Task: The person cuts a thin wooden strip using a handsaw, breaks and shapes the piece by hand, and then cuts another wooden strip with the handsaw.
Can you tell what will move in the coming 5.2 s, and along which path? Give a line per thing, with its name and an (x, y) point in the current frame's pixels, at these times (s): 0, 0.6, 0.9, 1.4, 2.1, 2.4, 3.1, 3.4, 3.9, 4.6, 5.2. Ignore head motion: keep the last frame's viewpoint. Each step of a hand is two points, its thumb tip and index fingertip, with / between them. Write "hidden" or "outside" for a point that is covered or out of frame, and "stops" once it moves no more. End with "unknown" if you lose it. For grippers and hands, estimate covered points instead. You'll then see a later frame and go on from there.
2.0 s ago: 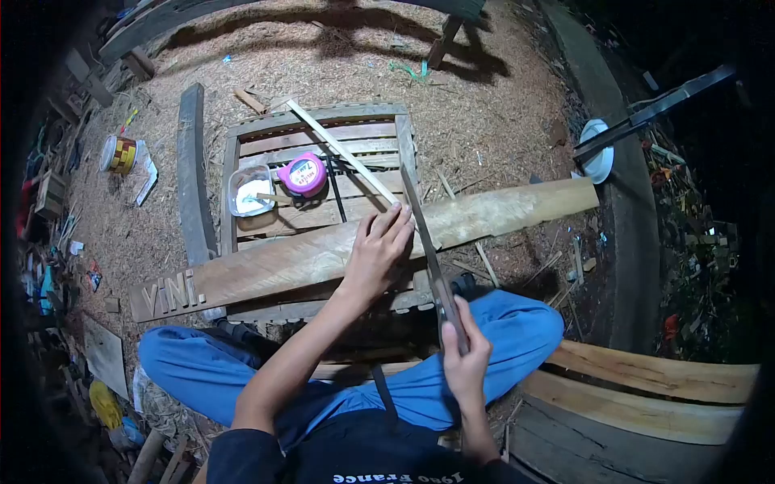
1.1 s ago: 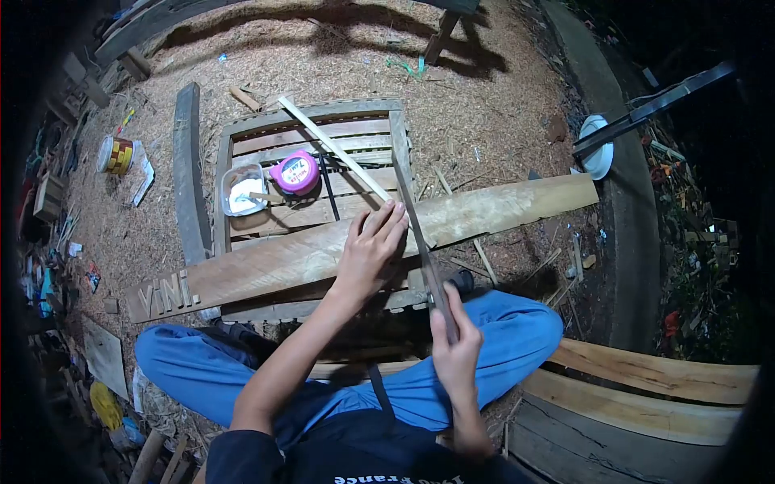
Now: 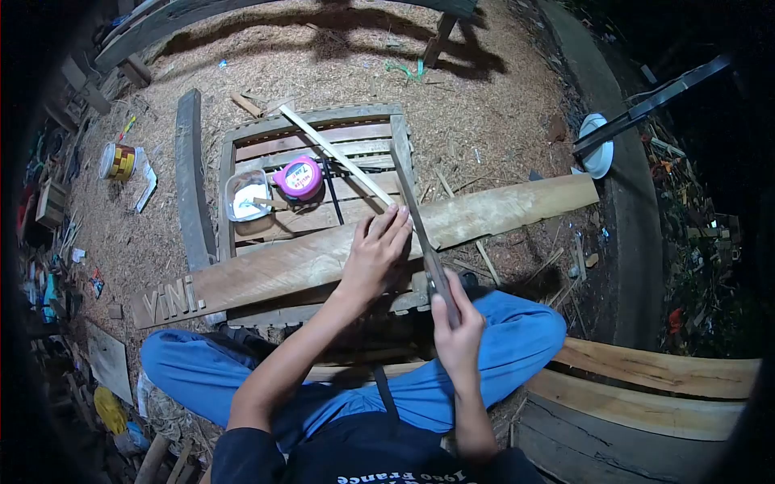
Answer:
handsaw with brown handle: (423, 237) (430, 259) (435, 260) (431, 231) (431, 222) (430, 224) (417, 224) (419, 238) (424, 227) (410, 217) (419, 249)
right hand: (437, 298)/(448, 272) (446, 323)/(458, 297) (457, 322)/(464, 297) (447, 299)/(454, 275) (443, 287)/(449, 268) (442, 292)/(449, 272) (431, 294)/(439, 273) (432, 308)/(443, 283) (436, 290)/(443, 267) (426, 277)/(438, 250) (428, 319)/(437, 294)

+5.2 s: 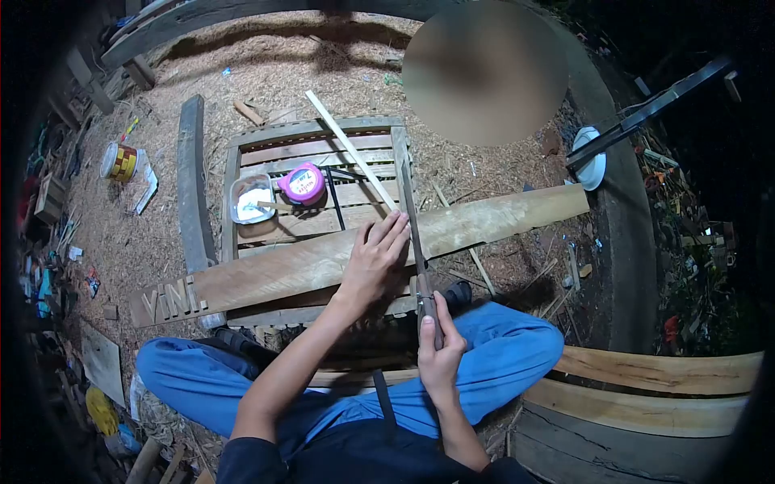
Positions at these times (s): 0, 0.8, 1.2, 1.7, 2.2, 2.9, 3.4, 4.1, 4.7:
left hand: (393, 266)/(406, 226) (405, 219)/(388, 187) (403, 219)/(390, 190) (395, 217)/(387, 191) (406, 225)/(398, 201) (405, 223)/(396, 197) unknown
right hand: (426, 319)/(435, 295) (428, 307)/(437, 285) (426, 300)/(435, 278) (429, 311)/(435, 289) (427, 309)/(437, 287) (433, 326)/(439, 303) (429, 308)/(436, 287) (432, 318)/(437, 297) (428, 314)/(438, 289)

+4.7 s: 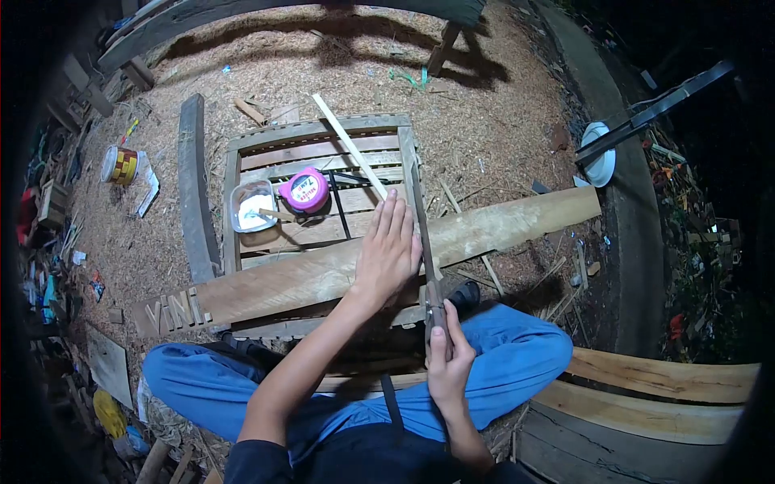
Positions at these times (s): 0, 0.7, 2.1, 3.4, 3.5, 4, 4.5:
handsaw with brown handle: (429, 263) (433, 280) (429, 267) (429, 265) (427, 259) (431, 276) (431, 266)
right hand: (438, 328)/(448, 301) (442, 346)/(449, 319) (437, 332)/(447, 305) (439, 327)/(446, 301) (436, 328)/(443, 302) (442, 342)/(448, 316) (441, 332)/(449, 305)

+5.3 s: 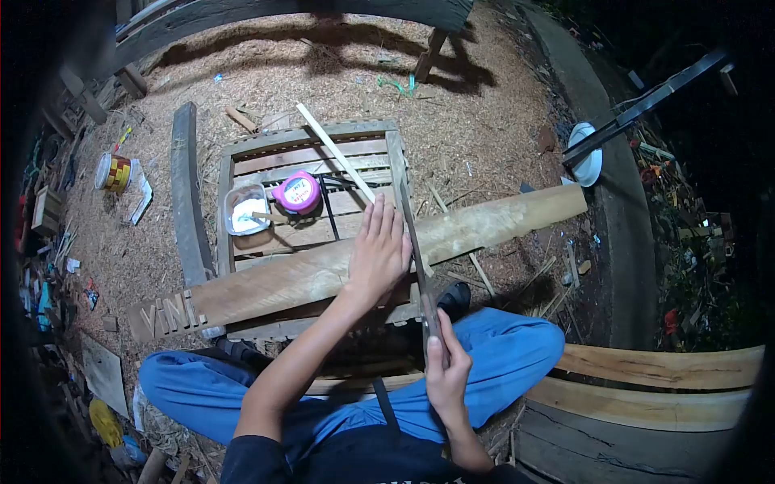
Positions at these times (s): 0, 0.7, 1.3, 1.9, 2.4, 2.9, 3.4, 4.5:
handsaw with brown handle: (420, 272) (417, 257) (420, 256) (420, 265) (422, 276) (421, 278) (430, 252) (417, 260)
right hand: (432, 335)/(442, 307) (429, 317)/(437, 291) (428, 314)/(432, 289) (429, 322)/(436, 297) (431, 337)/(442, 309) (435, 342)/(440, 319) (442, 318)/(447, 294) (427, 321)/(434, 295)

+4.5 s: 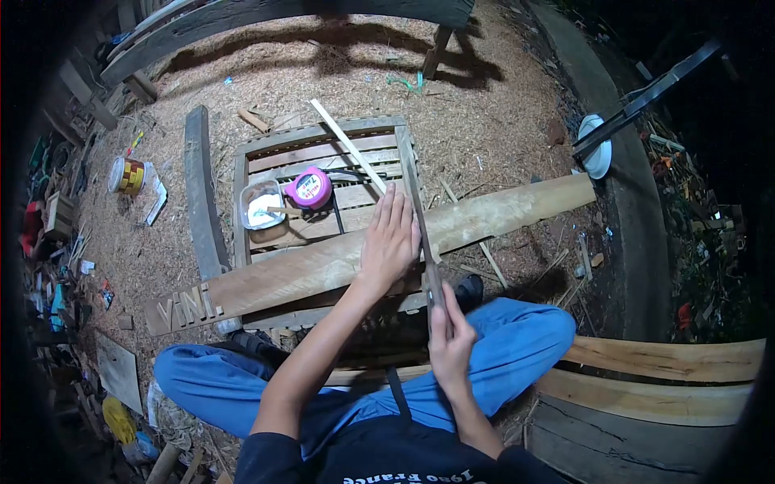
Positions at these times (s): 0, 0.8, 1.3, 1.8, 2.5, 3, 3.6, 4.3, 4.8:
handsaw with brown handle: (426, 248) (425, 243) (426, 242) (430, 257) (431, 271) (428, 252) (431, 270) (429, 252) (430, 272)
right hand: (436, 307)/(444, 282) (435, 297)/(440, 275) (435, 297)/(441, 275) (440, 308)/(445, 285) (441, 327)/(449, 302) (439, 309)/(445, 286) (438, 323)/(448, 298) (438, 303)/(448, 278) (440, 329)/(450, 303)

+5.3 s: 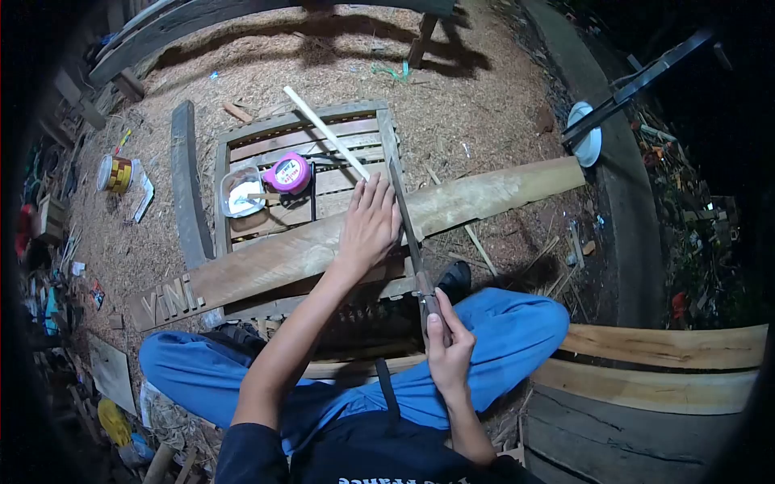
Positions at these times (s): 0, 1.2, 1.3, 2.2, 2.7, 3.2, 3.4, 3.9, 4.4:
handsaw with brown handle: (414, 252) (442, 205) (443, 205) (347, 183) (335, 180) stops
thin pale wooden strip: (354, 162) (343, 173) (349, 178) (172, 232) (157, 241) (175, 230) (175, 229) (167, 222) (180, 231)
left hand: (395, 208)/(389, 186) (400, 203)/(391, 189) (401, 202)/(392, 188) (240, 235)/(227, 219) (234, 246)/(221, 227) (248, 243)/(247, 219) (246, 241)/(245, 220) (247, 238)/(239, 207) (261, 253)/(246, 233)
right hand: (431, 316)/(437, 293) (447, 255)/(458, 232) (447, 252)/(458, 228) (346, 228)/(351, 204) (260, 235)/(270, 251) (271, 228)/(290, 256) (275, 230)/(289, 256) (275, 231)/(288, 240) (278, 241)/(301, 251)

